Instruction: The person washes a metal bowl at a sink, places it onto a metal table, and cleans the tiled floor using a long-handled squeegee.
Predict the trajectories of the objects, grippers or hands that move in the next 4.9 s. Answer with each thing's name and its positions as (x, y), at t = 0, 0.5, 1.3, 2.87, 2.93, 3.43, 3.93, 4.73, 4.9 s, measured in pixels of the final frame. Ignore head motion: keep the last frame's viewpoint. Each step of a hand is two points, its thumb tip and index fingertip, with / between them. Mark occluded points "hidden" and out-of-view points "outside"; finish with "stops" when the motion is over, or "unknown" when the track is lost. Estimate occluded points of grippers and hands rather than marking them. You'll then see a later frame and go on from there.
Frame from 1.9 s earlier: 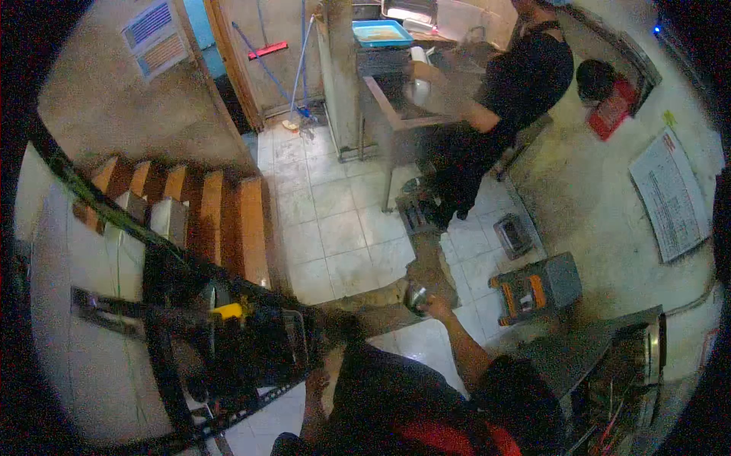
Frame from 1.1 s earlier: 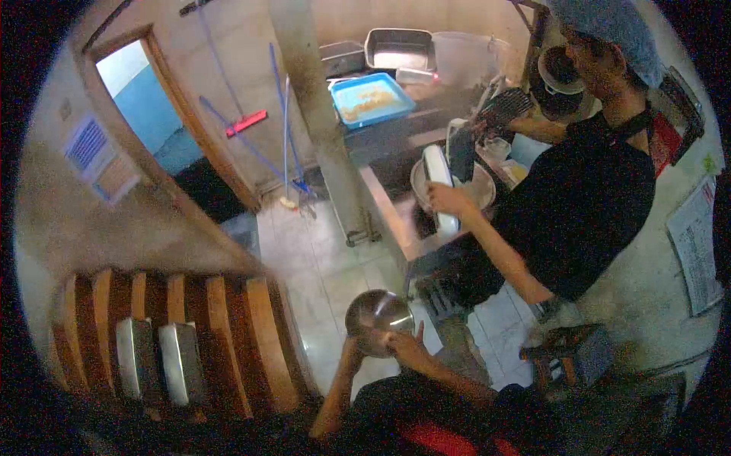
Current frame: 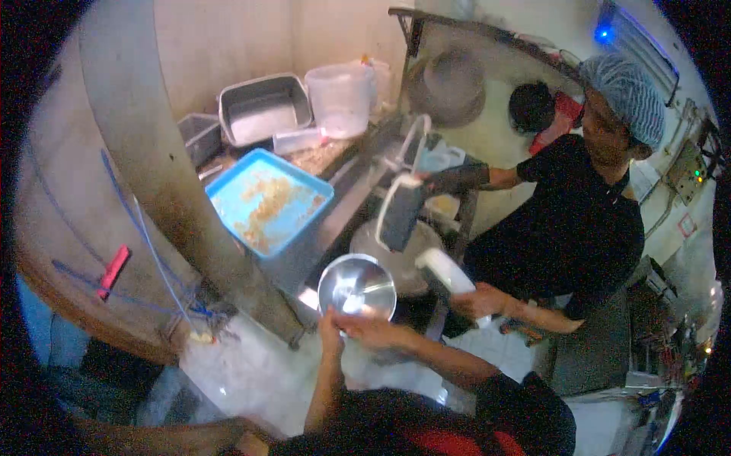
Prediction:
small metal bowl: (356, 291) (397, 291) (377, 243) (400, 190) (396, 194) (403, 207) (406, 190) (417, 200) (401, 193)
left hand: (332, 311)/(332, 302) (365, 305)/(373, 303) (348, 247)/(360, 252) (379, 191)/(391, 200) (375, 193)/(388, 202) (422, 184)/(420, 177) (399, 178)/(406, 186) (391, 200)/(400, 204) (383, 195)/(393, 197)
right hand: (350, 331)/(339, 322) (382, 328)/(375, 312) (365, 276)/(358, 267) (394, 215)/(402, 216) (389, 218)/(398, 220) (420, 196)/(418, 197) (410, 187)/(418, 180) (396, 222)/(393, 220) (407, 223)/(407, 222)

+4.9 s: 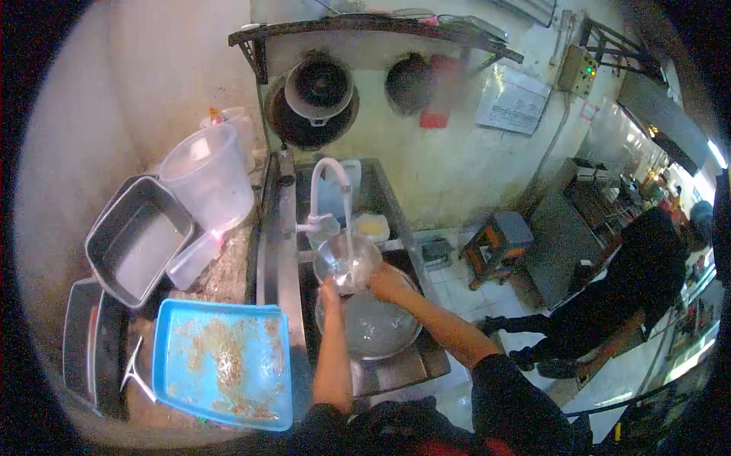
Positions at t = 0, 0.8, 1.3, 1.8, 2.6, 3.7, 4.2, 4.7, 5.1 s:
small metal bowl: (347, 263) (373, 306) (497, 312) (515, 441) (570, 345) (569, 399) (605, 375) (634, 330) (629, 340)
left hand: (331, 277)/(341, 273) (362, 308)/(370, 310) (388, 315)/(384, 318) (474, 329)/(458, 318) (473, 362)/(474, 358) (605, 298)/(601, 301) (571, 317)/(567, 318) (590, 303)/(588, 306) (630, 281)/(629, 284)
right hand: (374, 291)/(371, 288) (400, 316)/(403, 292) (507, 331)/(518, 321) (519, 452)/(518, 455) (575, 358)/(574, 357) (561, 411)/(558, 413) (597, 384)/(595, 386) (633, 340)/(629, 343) (627, 349)/(624, 352)

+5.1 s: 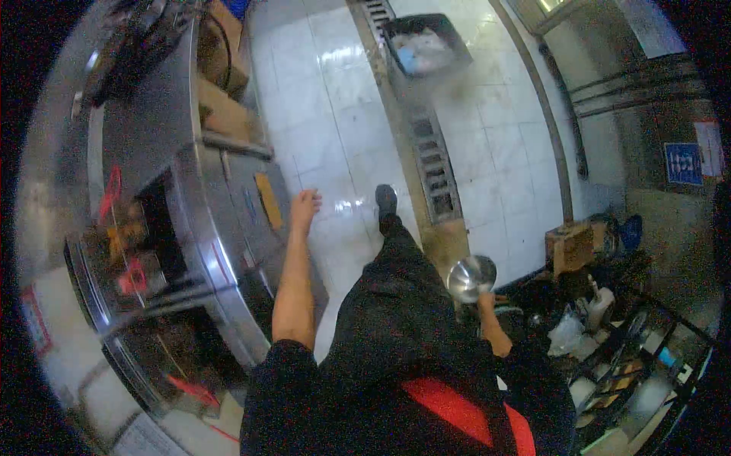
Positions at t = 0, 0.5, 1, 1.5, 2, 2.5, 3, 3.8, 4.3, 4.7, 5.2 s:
small metal bowl: (472, 278) (412, 110) (394, 18) outside outside outside outside outside outside hidden hidden
left hand: (313, 189)/(317, 191) (297, 229)/(303, 231) (263, 42)/(268, 46) outside (257, 15)/(261, 19) outside outside outside outside outside outside
right hand: (481, 286)/(480, 290) (429, 129)/(431, 128) (416, 30)/(419, 32) outside/(415, 2) outside outside outside outside outside outside outside

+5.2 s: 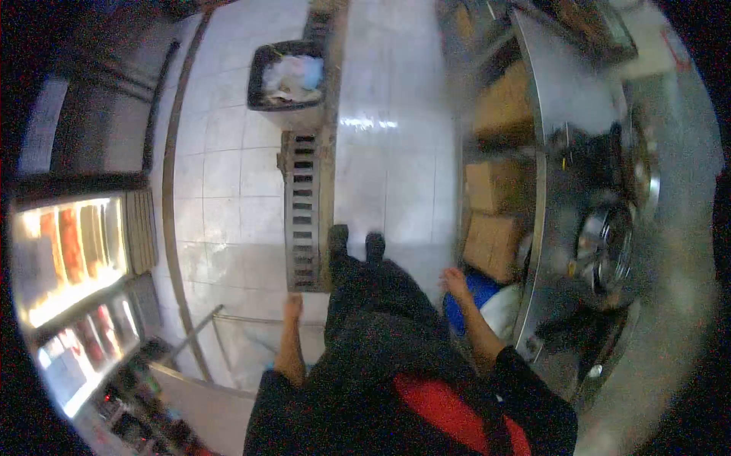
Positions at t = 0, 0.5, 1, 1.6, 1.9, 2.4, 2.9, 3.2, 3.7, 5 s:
left hand: (299, 298)/(294, 299) (322, 194)/(324, 195) (300, 193)/(299, 192) outside (310, 46)/(310, 50) (320, 17)/(313, 21) outside outside outside outside
right hand: (446, 271)/(444, 270) (438, 324)/(433, 324) (442, 120)/(437, 121) (456, 136)/(450, 139) (442, 26)/(440, 28) outside outside outside outside outside

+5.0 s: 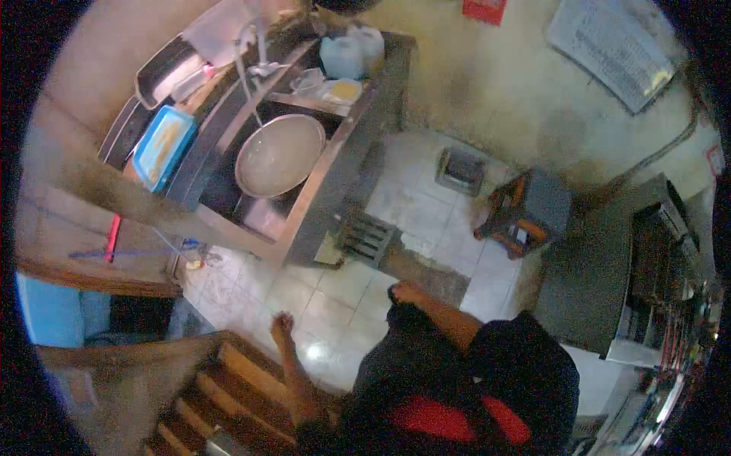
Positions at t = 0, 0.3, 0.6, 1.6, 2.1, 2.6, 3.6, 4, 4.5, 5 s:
left hand: (277, 319)/(282, 314) (236, 190)/(245, 190) (277, 156)/(281, 160) (315, 134)/(325, 140) (294, 149)/(299, 152) (273, 178)/(271, 172) (307, 115)/(319, 120) (221, 164)/(228, 164) (218, 358)/(224, 360) (210, 360)/(215, 360)
right hand: (396, 296)/(391, 294) (429, 266)/(431, 263) (436, 297)/(439, 298) (374, 345)/(373, 344) (367, 365)/(363, 363) (378, 366)/(377, 366) (337, 386)/(333, 380) (356, 345)/(353, 342) (322, 315)/(323, 316) (243, 277)/(247, 275)

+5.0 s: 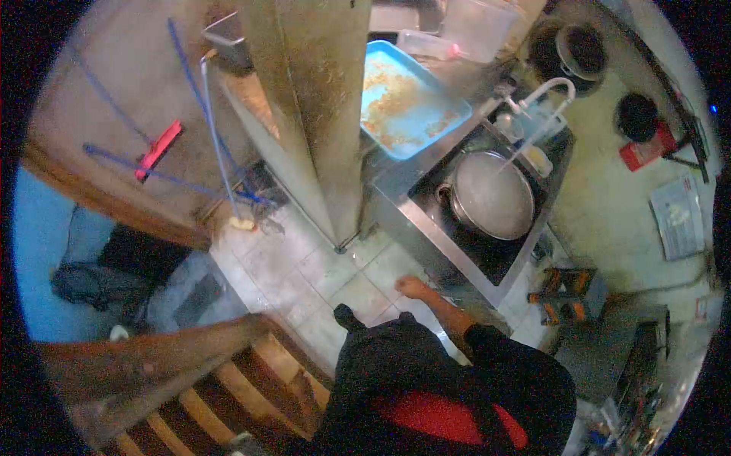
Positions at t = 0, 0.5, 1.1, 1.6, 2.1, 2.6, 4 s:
floor brush with light blue handle and cream head: (217, 148) (217, 148) (217, 148) (217, 148) (217, 148) (195, 134) (294, 355)
left hand: (299, 374)/(306, 374) (277, 315)/(283, 318) (270, 299)/(277, 303) (269, 305)/(275, 309) (244, 320)/(252, 320) (267, 361)/(268, 351) (370, 325)/(365, 325)
right hand: (399, 292)/(401, 290) (497, 155)/(494, 153) (506, 67)/(506, 67) (485, 35)/(488, 32) (161, 133)/(164, 113) (192, 125)/(192, 119) (221, 326)/(219, 331)

